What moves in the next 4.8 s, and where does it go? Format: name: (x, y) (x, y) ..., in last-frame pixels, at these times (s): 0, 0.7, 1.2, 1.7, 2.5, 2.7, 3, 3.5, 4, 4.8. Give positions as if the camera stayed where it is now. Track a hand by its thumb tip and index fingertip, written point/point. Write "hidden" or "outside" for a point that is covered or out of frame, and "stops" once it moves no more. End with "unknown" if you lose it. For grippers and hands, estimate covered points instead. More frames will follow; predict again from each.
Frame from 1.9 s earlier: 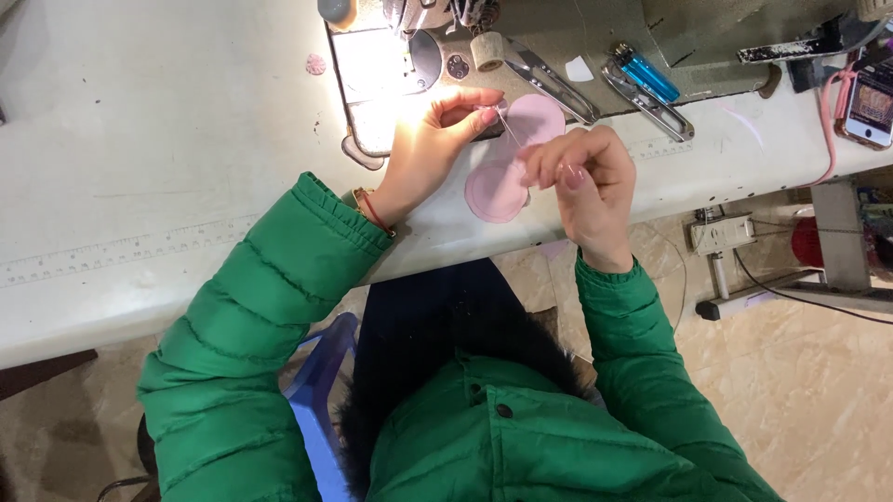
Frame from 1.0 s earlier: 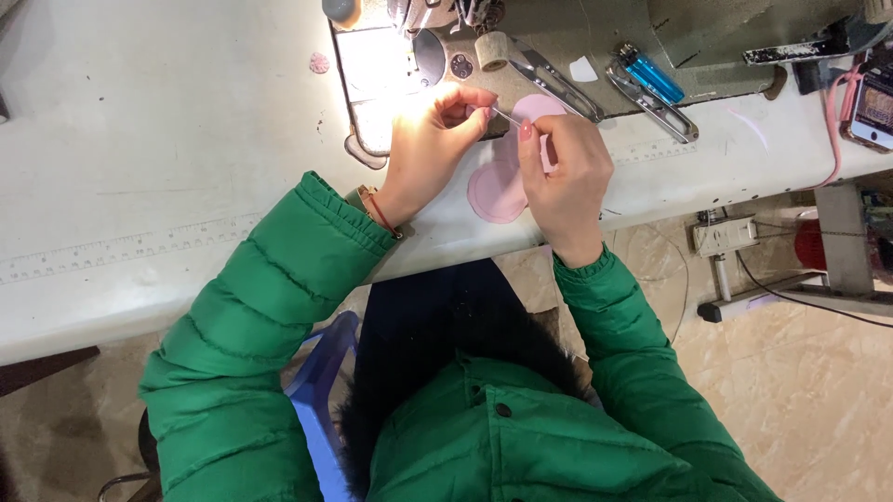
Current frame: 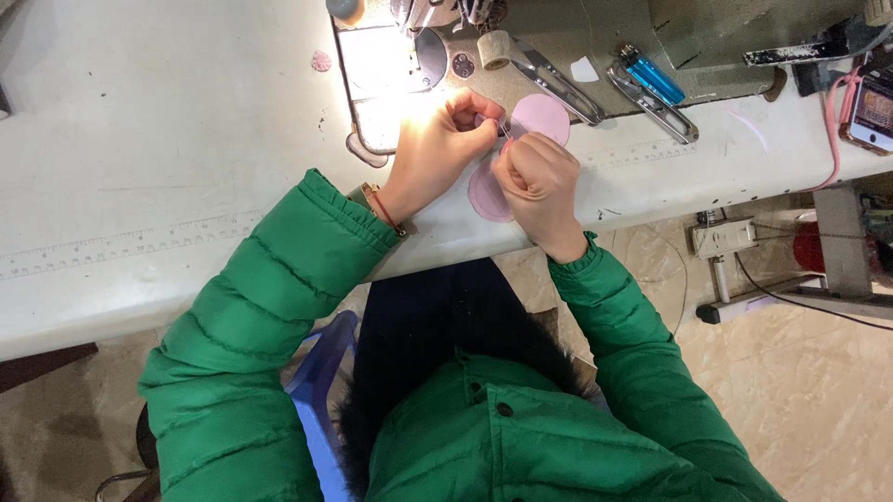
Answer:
left hand: (486, 128)/(498, 122) (499, 107)/(503, 114) (496, 115)/(504, 110) (505, 123)/(509, 111) (501, 124)/(508, 118) (506, 126)/(514, 124) (511, 132)/(513, 137) (491, 102)/(487, 115) (493, 103)/(496, 113) (512, 135)/(514, 138)
right hand: (515, 146)/(533, 185) (591, 164)/(585, 153) (568, 114)/(560, 121) (520, 117)/(528, 149) (519, 129)/(535, 162) (541, 111)/(547, 139) (572, 92)/(571, 53) (513, 148)/(508, 155) (551, 115)/(538, 96) (553, 102)/(556, 113)

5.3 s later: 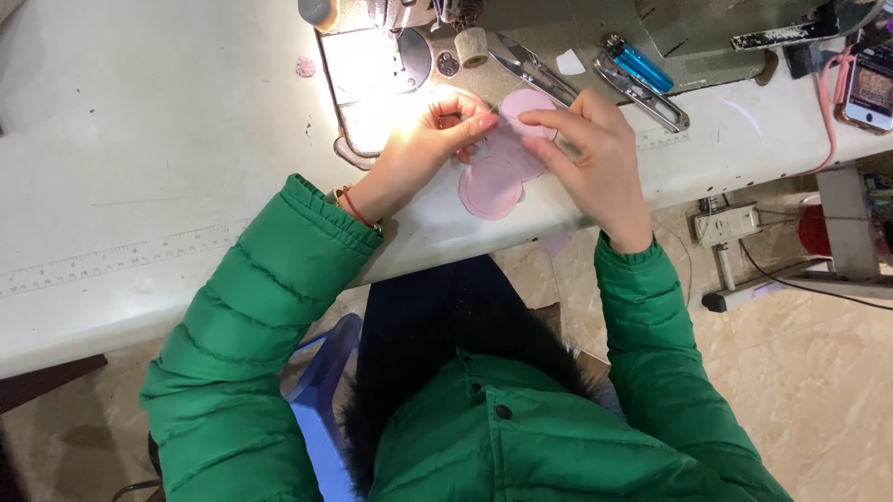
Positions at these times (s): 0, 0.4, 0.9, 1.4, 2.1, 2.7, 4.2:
small gathered pink fabric flower with thread: (487, 134) (491, 145) (502, 136) (498, 141) (489, 137) (500, 142) (505, 138)
left hand: (493, 118)/(486, 133) (500, 136)/(487, 136) (509, 148)/(494, 158) (496, 135)/(486, 159) (490, 117)/(485, 143) (498, 126)/(498, 153) (499, 129)/(502, 141)
right hand: (527, 137)/(524, 114) (534, 116)/(521, 98) (525, 123)/(502, 109) (520, 134)/(503, 117) (510, 202)/(513, 197) (508, 122)/(490, 98) (514, 131)/(513, 113)

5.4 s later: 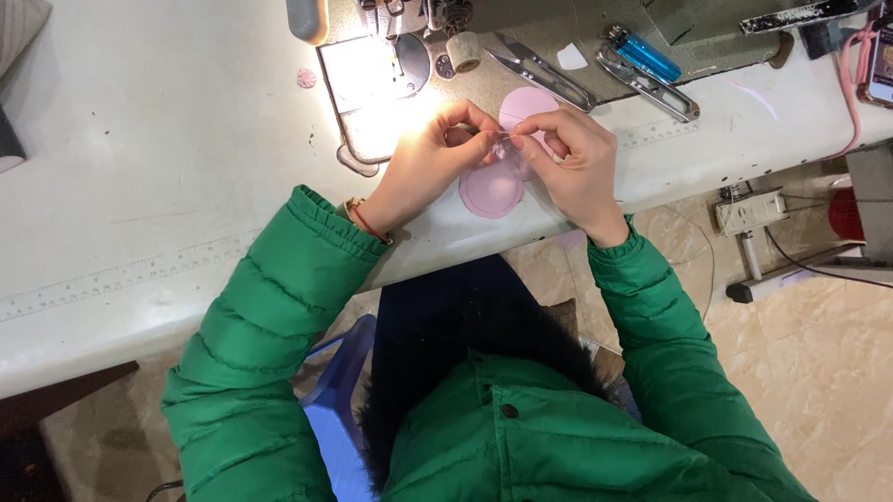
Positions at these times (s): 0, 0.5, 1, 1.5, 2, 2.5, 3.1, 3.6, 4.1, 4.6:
left hand: (493, 138)/(499, 136) (487, 136)/(491, 132) (445, 89)/(448, 132) (486, 124)/(455, 152) (459, 120)/(444, 149) (486, 120)/(443, 149) (488, 129)/(484, 128) (494, 140)/(478, 152) (490, 148)/(471, 164) (481, 117)/(477, 104)
right hand: (515, 133)/(520, 131) (519, 134)/(523, 135) (530, 135)/(526, 141) (517, 141)/(516, 136) (534, 137)/(535, 136) (536, 139)/(538, 137) (530, 136)/(535, 142) (529, 131)/(533, 134) (516, 137)/(514, 148) (526, 127)/(523, 126)

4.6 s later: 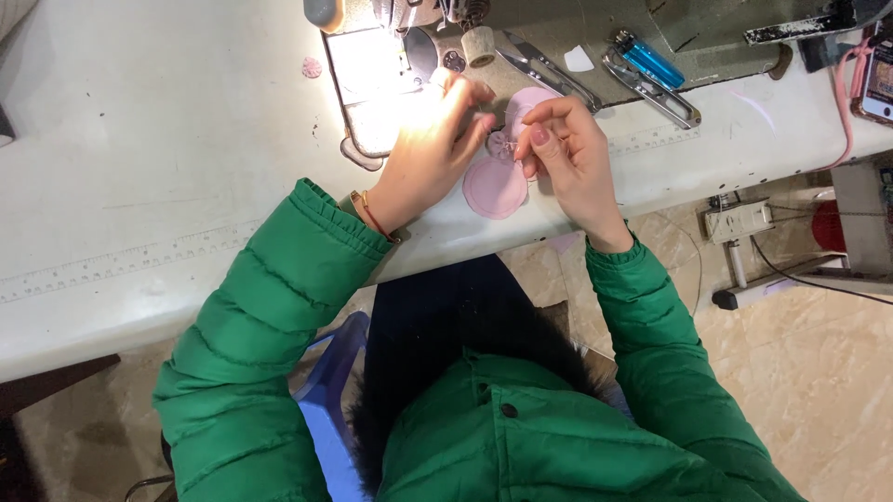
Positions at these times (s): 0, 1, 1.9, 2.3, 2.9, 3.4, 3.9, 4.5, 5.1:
small gathered pink fabric flower with thread: (501, 145) (520, 133) (513, 131) (477, 121) (501, 144) (504, 167) (495, 161) (513, 148) (508, 125)
flat pink fabric circle: (494, 185) (494, 185) (494, 185) (494, 185) (494, 185) (494, 185) (518, 150) (491, 173) (489, 168)
left hand: (488, 116)/(485, 102) (526, 144)/(524, 138) (500, 112)/(497, 149) (478, 92)/(494, 101) (448, 73)/(420, 40) (488, 108)/(462, 128) (506, 125)/(493, 162) (488, 115)/(483, 101) (490, 124)/(484, 132)
right hand: (534, 126)/(530, 126) (520, 140)/(528, 121) (521, 132)/(534, 128) (518, 143)/(524, 129) (527, 155)/(526, 140) (519, 169)/(513, 150) (528, 143)/(519, 129) (498, 177)/(509, 136) (520, 131)/(520, 128)

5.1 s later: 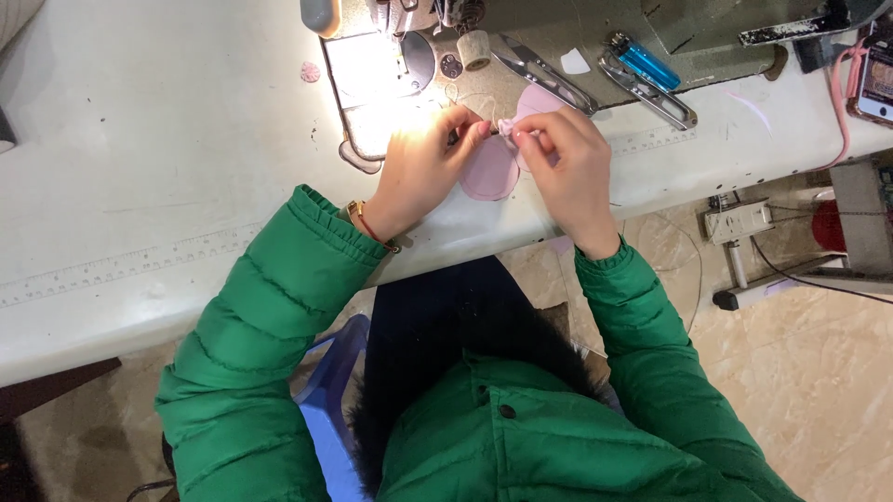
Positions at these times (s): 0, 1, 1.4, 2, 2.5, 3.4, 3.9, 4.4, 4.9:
small gathered pink fabric flower with thread: (505, 128) (480, 139) (490, 172) (489, 175) (496, 172) (494, 166) (485, 163) (493, 164) (492, 163)
left hand: (487, 127)/(481, 135) (473, 94)/(490, 105) (514, 156)/(506, 171) (512, 158)/(505, 173) (521, 160)/(515, 174) (506, 145)/(504, 155) (499, 134)/(500, 147) (506, 146)/(505, 145) (500, 137)/(501, 134)
right hand: (517, 134)/(517, 131) (516, 158)/(517, 144) (512, 142)/(499, 116) (525, 147)/(529, 145) (530, 158)/(527, 161) (543, 130)/(537, 128) (531, 149)/(529, 147) (504, 156)/(507, 148) (517, 140)/(540, 117)

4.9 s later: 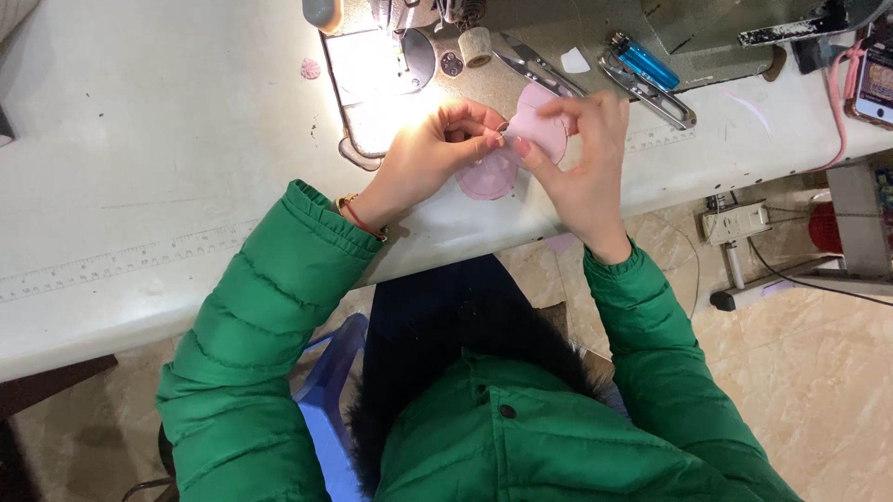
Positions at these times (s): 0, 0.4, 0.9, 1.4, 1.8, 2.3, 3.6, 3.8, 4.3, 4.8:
small gathered pink fabric flower with thread: (493, 162) (499, 159) (511, 153) (515, 144) (516, 152) (509, 158) (510, 143) (509, 130) (539, 144) (511, 122)
left hand: (501, 137)/(502, 134) (505, 140)/(498, 142) (504, 138)/(512, 132) (499, 124)/(503, 134) (505, 135)/(509, 96) (485, 103)/(499, 96) (471, 103)/(466, 126) (466, 93)/(466, 115) (488, 112)/(500, 98) (509, 137)/(514, 141)
right hand: (518, 139)/(541, 117) (504, 139)/(514, 137) (515, 130)/(520, 128) (529, 124)/(537, 123) (529, 134)/(535, 131) (528, 134)/(530, 129) (559, 119)/(556, 139) (565, 116)/(562, 136) (601, 100)/(599, 121) (567, 127)/(551, 144)

